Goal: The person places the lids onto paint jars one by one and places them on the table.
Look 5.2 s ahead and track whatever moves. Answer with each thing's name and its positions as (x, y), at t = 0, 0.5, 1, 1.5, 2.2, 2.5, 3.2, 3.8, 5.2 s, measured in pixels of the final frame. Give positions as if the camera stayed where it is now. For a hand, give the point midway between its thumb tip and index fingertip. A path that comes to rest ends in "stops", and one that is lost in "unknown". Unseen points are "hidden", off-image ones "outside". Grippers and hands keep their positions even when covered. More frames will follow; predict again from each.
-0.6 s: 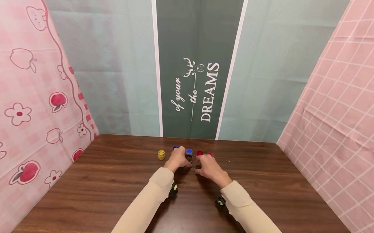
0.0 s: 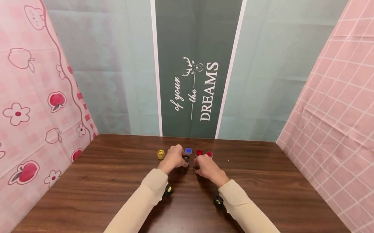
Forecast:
small brown paint jar: (186, 160) (180, 168) (180, 176) (180, 180) stops
brown paint jar lid: (196, 168) (196, 172) (197, 176) (192, 178) (187, 177) stops
left hand: (189, 165) (183, 173) (183, 181) (183, 185) stops
right hand: (199, 171) (199, 176) (201, 179) (195, 182) (188, 181) (190, 180) (190, 180) (189, 179) (187, 180)

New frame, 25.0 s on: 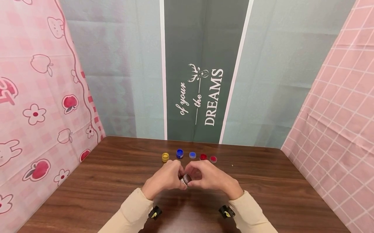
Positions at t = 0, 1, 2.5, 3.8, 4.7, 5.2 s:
left hand: (188, 188) (189, 188) (189, 189) (193, 188) (167, 161) (165, 161)
right hand: (189, 182) (189, 182) (190, 184) (202, 173) (202, 178) (188, 166)

